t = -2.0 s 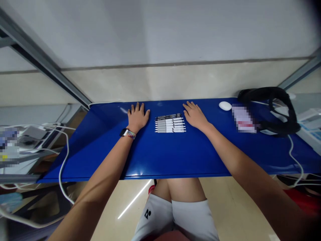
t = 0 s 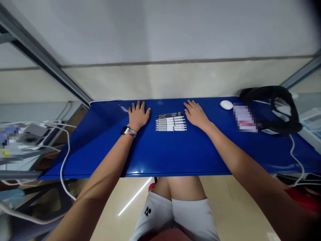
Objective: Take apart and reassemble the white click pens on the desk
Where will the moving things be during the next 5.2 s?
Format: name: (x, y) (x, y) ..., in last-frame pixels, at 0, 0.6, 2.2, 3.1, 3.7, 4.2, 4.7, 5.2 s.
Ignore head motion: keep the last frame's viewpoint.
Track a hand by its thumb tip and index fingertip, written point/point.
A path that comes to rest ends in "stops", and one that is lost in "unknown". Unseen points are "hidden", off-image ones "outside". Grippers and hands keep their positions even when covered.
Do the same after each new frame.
white click pen with grey grip: (171, 130) (171, 130) (171, 130) (171, 130) (171, 130) (171, 136) (171, 141) (170, 143)
white click pen with grey grip: (171, 127) (171, 127) (171, 127) (171, 127) (172, 127) (171, 134) (170, 139) (170, 141)
white click pen with grey grip: (171, 125) (171, 125) (171, 125) (171, 125) (171, 125) (171, 131) (170, 135) (170, 137)
white click pen with grey grip: (171, 123) (171, 123) (171, 123) (171, 123) (172, 123) (171, 128) (170, 133) (170, 134)
white click pen with grey grip: (171, 120) (171, 120) (171, 120) (171, 120) (172, 121) (171, 126) (170, 130) (170, 132)
white click pen with grey grip: (170, 118) (170, 118) (170, 118) (170, 118) (172, 118) (170, 124) (170, 127) (170, 129)
black click pen: (169, 115) (169, 115) (169, 115) (169, 115) (170, 115) (170, 121) (169, 124) (169, 125)
left hand: (150, 108)/(144, 102) (150, 108)/(144, 102) (150, 108)/(144, 102) (148, 107)/(149, 106) (159, 108)/(165, 111) (159, 113)/(165, 119) (162, 120)/(166, 122) (164, 124)/(169, 123)
right hand: (186, 110)/(184, 103) (186, 109)/(184, 103) (186, 110)/(184, 103) (186, 108)/(180, 105) (180, 111)/(174, 109) (178, 118)/(172, 117) (177, 123)/(170, 122) (174, 130)/(169, 122)

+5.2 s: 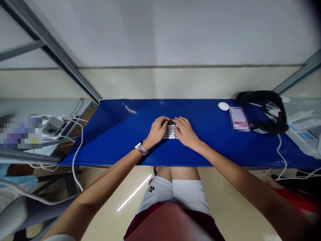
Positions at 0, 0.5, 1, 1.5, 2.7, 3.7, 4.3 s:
white click pen with grey grip: (171, 138) (171, 138) (171, 141) (172, 128) (171, 107) stops
left hand: (166, 121)/(171, 121) (166, 119)/(169, 120) (163, 114)/(166, 117) (166, 112)/(170, 118) (164, 107)/(166, 108) (168, 109)/(168, 110) (167, 108)/(166, 107)
right hand: (175, 126)/(171, 120) (175, 131)/(171, 128) (173, 143)/(171, 141) (176, 129)/(174, 129) (177, 105)/(177, 105) stops

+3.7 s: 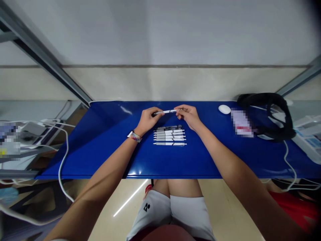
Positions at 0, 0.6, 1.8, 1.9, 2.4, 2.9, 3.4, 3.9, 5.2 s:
white click pen with grey grip: (168, 112) (168, 109) (170, 108) stops
left hand: (165, 114)/(165, 114) (164, 112)/(163, 111) (159, 106)/(159, 114) (159, 106)/(159, 112) (158, 107)/(157, 108) (156, 103)/(156, 111) (154, 103)/(155, 112) (153, 102)/(154, 114) (152, 101)/(153, 116)
right hand: (175, 110)/(175, 110) (176, 110)/(175, 108) (178, 108)/(179, 107) (179, 108)/(179, 107) (183, 106)/(182, 105) (185, 105)/(186, 105) (187, 104)/(187, 104) stops

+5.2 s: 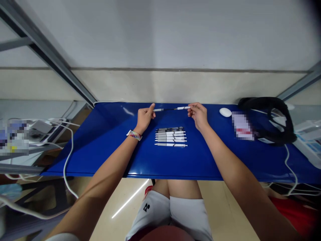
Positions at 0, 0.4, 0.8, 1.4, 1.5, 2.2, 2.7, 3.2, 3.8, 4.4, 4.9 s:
left hand: (155, 103)/(155, 117) (155, 103)/(155, 117) (154, 103)/(155, 116) (155, 103)/(156, 116) (156, 104)/(156, 116) (160, 107)/(160, 118) (163, 111)/(161, 113) (163, 112)/(162, 106) (163, 112)/(163, 112) (164, 114)/(164, 113) (164, 113)/(162, 110)
right hand: (190, 107)/(189, 106) (189, 106)/(189, 106) (189, 106)/(189, 106) (188, 106)/(189, 106) (188, 106)/(188, 106) (180, 110)/(180, 110) (179, 111)/(180, 110) (179, 111)/(179, 110) (179, 111)/(180, 110) (181, 111)/(181, 110) (184, 107)/(180, 107)

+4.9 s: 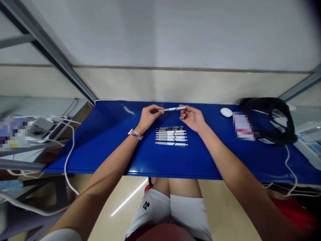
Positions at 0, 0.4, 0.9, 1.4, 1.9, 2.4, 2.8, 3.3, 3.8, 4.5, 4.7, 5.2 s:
right hand: (185, 107)/(181, 106) (186, 105)/(182, 105) (187, 104)/(183, 104) (188, 103)/(184, 105) (186, 106)/(185, 103) (187, 105)/(185, 102) (187, 106)/(185, 102) (188, 105)/(186, 101) (187, 105)/(186, 102) (188, 103)/(187, 103) stops

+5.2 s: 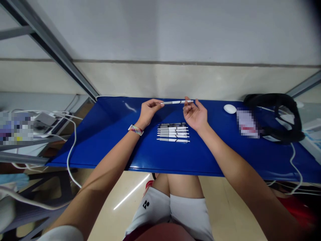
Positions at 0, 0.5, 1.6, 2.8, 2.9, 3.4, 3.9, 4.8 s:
white click pen with grey grip: (177, 102) (174, 101) (175, 122) stops
white click pen with grey grip: (174, 140) (174, 140) (174, 140) (174, 140) (174, 140) (173, 140) (174, 148) (175, 108)
left hand: (165, 105)/(163, 103) (163, 105)/(162, 103) (168, 121)/(168, 123) (175, 120)/(176, 120) (172, 114)/(173, 117) (162, 105)/(164, 109) (162, 107)/(164, 109) (168, 111)/(166, 108)
right hand: (192, 99)/(189, 98) (189, 99)/(185, 99) (182, 121)/(182, 122) (181, 122)/(180, 118) (178, 125)/(178, 124) (176, 143)/(173, 143) (180, 148)/(180, 150) (184, 109)/(183, 106)

